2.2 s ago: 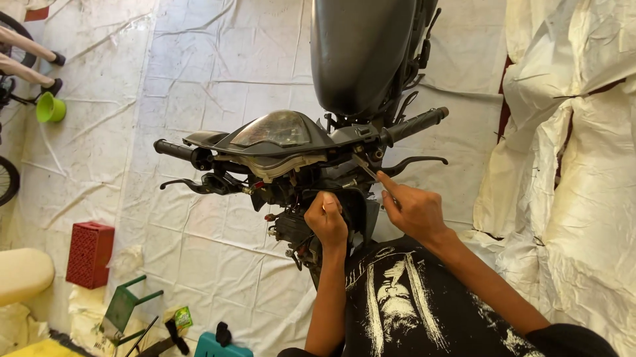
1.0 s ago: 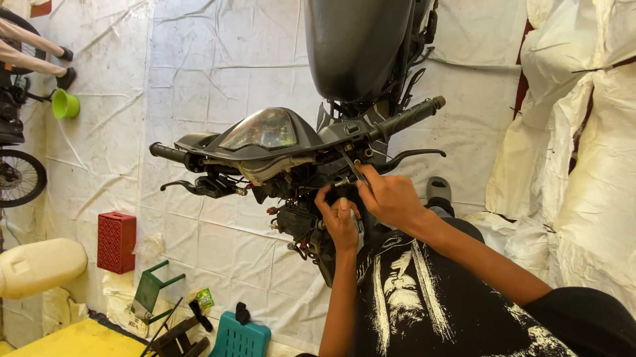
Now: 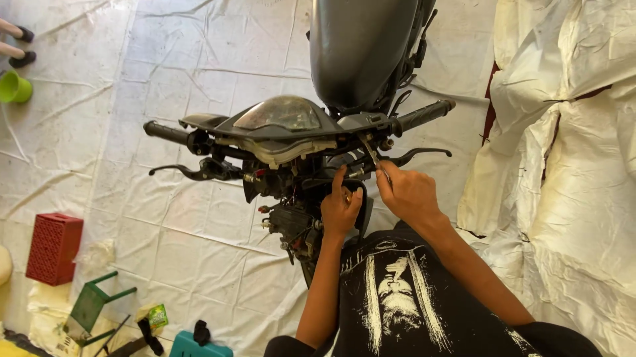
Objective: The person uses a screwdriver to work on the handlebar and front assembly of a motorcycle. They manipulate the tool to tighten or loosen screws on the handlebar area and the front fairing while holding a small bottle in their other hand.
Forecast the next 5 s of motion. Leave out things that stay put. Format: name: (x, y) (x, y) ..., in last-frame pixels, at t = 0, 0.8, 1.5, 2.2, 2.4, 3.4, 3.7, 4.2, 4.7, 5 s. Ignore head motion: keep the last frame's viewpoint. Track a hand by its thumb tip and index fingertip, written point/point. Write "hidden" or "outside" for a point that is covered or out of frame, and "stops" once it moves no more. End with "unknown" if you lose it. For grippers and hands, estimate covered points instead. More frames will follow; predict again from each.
small toothbrush-like hand tool: (378, 163) (381, 151) (390, 154) (395, 167) (387, 153) (397, 155) (394, 159) (397, 180) (424, 169) (426, 166)
left hand: (359, 190)/(344, 167) (356, 185)/(344, 163) (348, 181)/(351, 168) (343, 181)/(346, 168) (347, 182)/(349, 168) stops
right hand: (380, 173)/(383, 168) (380, 164)/(385, 160) (391, 172)/(397, 168) (398, 181)/(407, 178) (398, 160)/(401, 156) (395, 171)/(398, 175) (388, 175)/(390, 187) (392, 193)/(395, 203) (420, 180)/(416, 194) (421, 179)/(422, 189)

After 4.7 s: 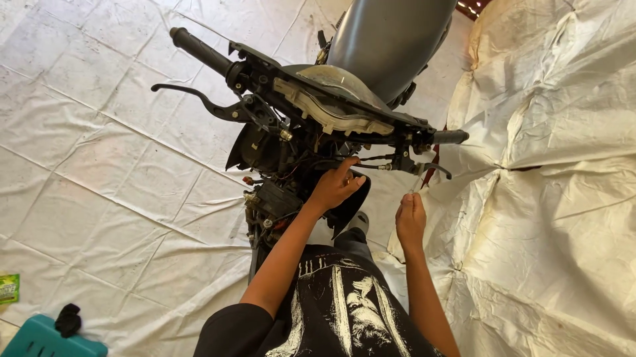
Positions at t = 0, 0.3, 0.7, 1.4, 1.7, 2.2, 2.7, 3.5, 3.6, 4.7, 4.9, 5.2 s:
small toothbrush-like hand tool: (414, 185) (417, 184) (437, 184) (411, 183) (409, 184) (416, 186) (400, 180) (396, 175) (401, 177) (409, 184) (392, 176) (415, 184)
left hand: (360, 180)/(360, 166) (360, 179)/(359, 165) (361, 178)/(358, 163) (354, 176)/(356, 165) (351, 177)/(351, 164) (352, 181)/(345, 164) (341, 176)/(336, 164) (340, 177)/(335, 161) (338, 177)/(333, 162) (332, 176)/(329, 164) (332, 176)/(329, 164) (336, 176)/(335, 162)
right hand: (410, 194)/(401, 206) (412, 193)/(407, 203) (430, 194)/(423, 204) (410, 195)/(409, 204) (408, 195)/(406, 203) (415, 198)/(409, 203) (401, 193)/(396, 194) (393, 182)/(381, 187) (393, 182)/(383, 185) (398, 187)/(387, 192) (385, 187)/(373, 191) (417, 196)/(409, 196)

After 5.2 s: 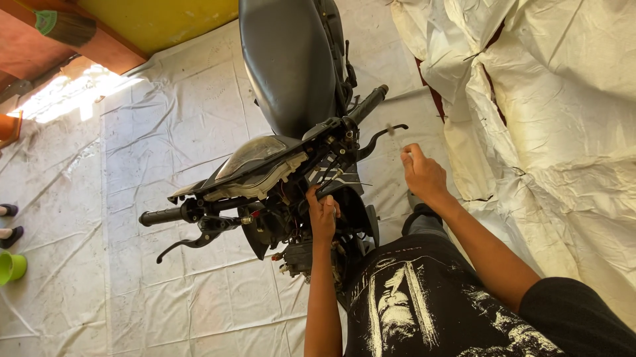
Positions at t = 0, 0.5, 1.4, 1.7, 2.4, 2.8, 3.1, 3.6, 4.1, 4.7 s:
small toothbrush-like hand tool: (399, 144) (400, 135) (371, 131) (375, 130) (378, 134) (370, 134) (370, 137) (372, 131) (374, 130) (366, 135)
left hand: (327, 197)/(321, 184) (333, 194)/(327, 181) (367, 147)/(384, 158) (368, 156)/(387, 161) (347, 147)/(362, 154) (355, 135)/(365, 149) (357, 135)/(367, 155) (349, 140)/(365, 158) (348, 145)/(350, 153) (336, 156)/(342, 161)
right hand: (406, 154)/(404, 157) (407, 129)/(419, 136) (382, 121)/(387, 128) (385, 113)/(391, 123) (385, 121)/(394, 131) (378, 121)/(383, 128) (375, 124)/(383, 133) (376, 115)/(394, 120) (378, 115)/(395, 118) (374, 122)/(389, 125)

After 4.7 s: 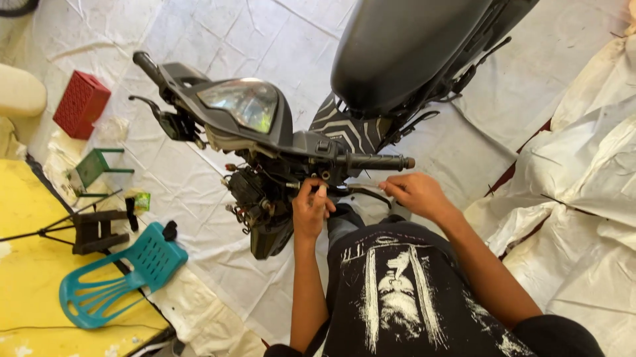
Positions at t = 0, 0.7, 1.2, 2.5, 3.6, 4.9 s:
small toothbrush-like hand tool: (370, 186) (371, 189) (397, 199) (398, 211) (379, 183) (363, 192)
left hand: (322, 189)/(327, 189) (327, 188)/(329, 190) (332, 191)/(330, 193) (336, 197)/(333, 201) (343, 188)/(343, 188) (334, 208)/(335, 205)
right hand: (385, 187)/(393, 198) (385, 186)/(396, 203) (409, 203)/(413, 218) (404, 211)/(407, 227) (391, 180)/(412, 194) (372, 204)/(384, 214)

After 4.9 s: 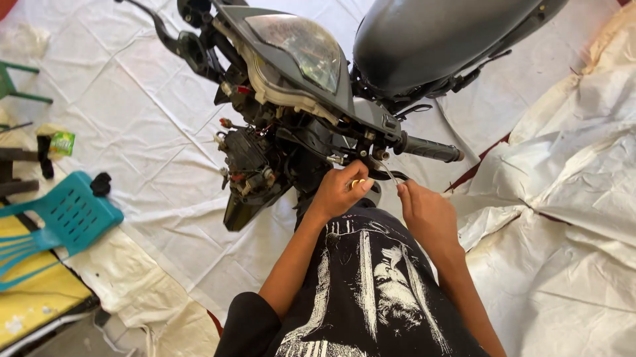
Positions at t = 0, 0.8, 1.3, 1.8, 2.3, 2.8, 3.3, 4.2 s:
small toothbrush-like hand tool: (391, 175) (390, 180) (380, 175) (380, 172) (382, 166) (383, 133) (377, 111) (372, 116)
left hand: (371, 184)/(364, 183) (360, 172)/(343, 188) (350, 177)/(337, 189) (331, 157)/(329, 182) (322, 151)/(327, 171) (352, 167)/(348, 157) (355, 171)/(350, 152) (331, 155)/(336, 135)
right hand: (402, 186)/(406, 199) (393, 188)/(395, 204) (387, 186)/(384, 207) (389, 188)/(390, 197) (395, 182)/(392, 174) (404, 139)/(401, 134) (389, 93)/(390, 91) (386, 93)/(389, 92)

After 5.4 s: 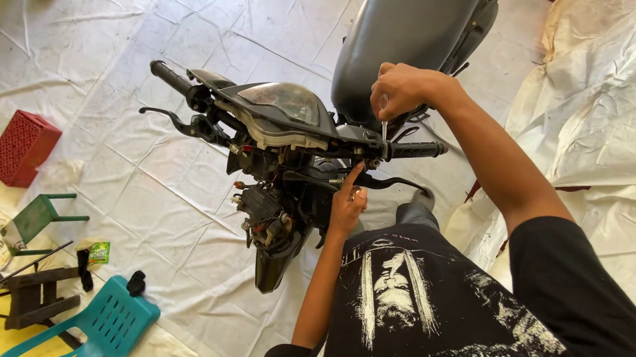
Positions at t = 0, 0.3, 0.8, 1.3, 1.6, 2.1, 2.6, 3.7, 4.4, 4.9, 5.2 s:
small toothbrush-like hand tool: (385, 131) (380, 131) (387, 140) (390, 139) (392, 139) (393, 132) (395, 126) (435, 144) (435, 135) (427, 130) (408, 134)
left hand: (363, 192)/(362, 166) (360, 191)/(359, 166) (371, 189)/(364, 166) (378, 185)/(371, 164) (382, 186)/(375, 165) (383, 185)/(376, 164) (381, 190)/(371, 167) (368, 189)/(369, 173) (388, 174)/(389, 188) (378, 170)/(374, 164) (372, 166)/(370, 161)
right hand: (383, 120)/(386, 119) (379, 120)/(379, 121) (377, 135)/(381, 133) (374, 131)/(382, 131) (378, 130)/(386, 129) (377, 126)/(387, 123) (381, 113)/(395, 111) (455, 132)/(463, 150) (457, 152)/(452, 142) (430, 137)/(427, 136) (401, 148)/(402, 148)

